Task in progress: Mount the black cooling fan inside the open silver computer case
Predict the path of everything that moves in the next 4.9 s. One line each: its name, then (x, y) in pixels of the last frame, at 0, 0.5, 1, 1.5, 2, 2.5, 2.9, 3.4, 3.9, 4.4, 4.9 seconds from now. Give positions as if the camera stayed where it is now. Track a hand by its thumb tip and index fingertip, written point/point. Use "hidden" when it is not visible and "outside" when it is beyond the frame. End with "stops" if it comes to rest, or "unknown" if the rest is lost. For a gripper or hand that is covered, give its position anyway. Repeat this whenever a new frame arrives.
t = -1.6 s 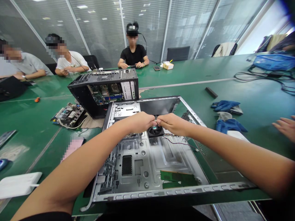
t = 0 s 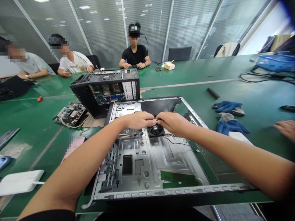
left hand: (157, 123)/(148, 126) (159, 122)/(151, 127) (158, 124)/(151, 128) (157, 125)/(150, 130) (161, 122)/(149, 124) (159, 121)/(154, 128) (157, 124)/(152, 131) (155, 128)/(152, 131) (157, 124)/(151, 128) (157, 123)/(152, 130) (156, 123)/(150, 129)
right hand: (158, 121)/(157, 122) (159, 120)/(160, 124) (160, 123)/(163, 125) (160, 121)/(161, 123) (164, 117)/(161, 119) (162, 118)/(164, 120) (158, 121)/(163, 123) (157, 122)/(162, 123) (158, 121)/(164, 125) (158, 122)/(164, 127) (160, 121)/(160, 124)

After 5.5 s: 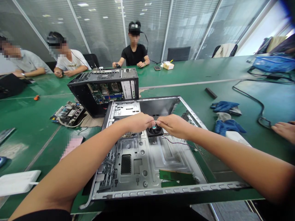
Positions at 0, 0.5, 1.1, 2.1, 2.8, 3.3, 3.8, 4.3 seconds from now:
right hand: (157, 122)/(163, 128) (159, 121)/(157, 122) (159, 122)/(158, 123) (159, 122)/(159, 124) (158, 122)/(160, 125) stops

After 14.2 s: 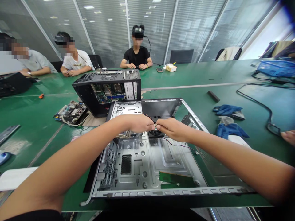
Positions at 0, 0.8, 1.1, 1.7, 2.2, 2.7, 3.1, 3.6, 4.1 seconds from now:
left hand: (155, 129)/(148, 134) (156, 126)/(147, 130) (154, 125)/(145, 130) (152, 127)/(145, 130) stops
right hand: (157, 126)/(162, 131) (157, 124)/(160, 129) (155, 124)/(159, 129) (154, 125)/(160, 131) (156, 128)/(156, 128) (156, 128)/(153, 126) (160, 122)/(159, 128) stops

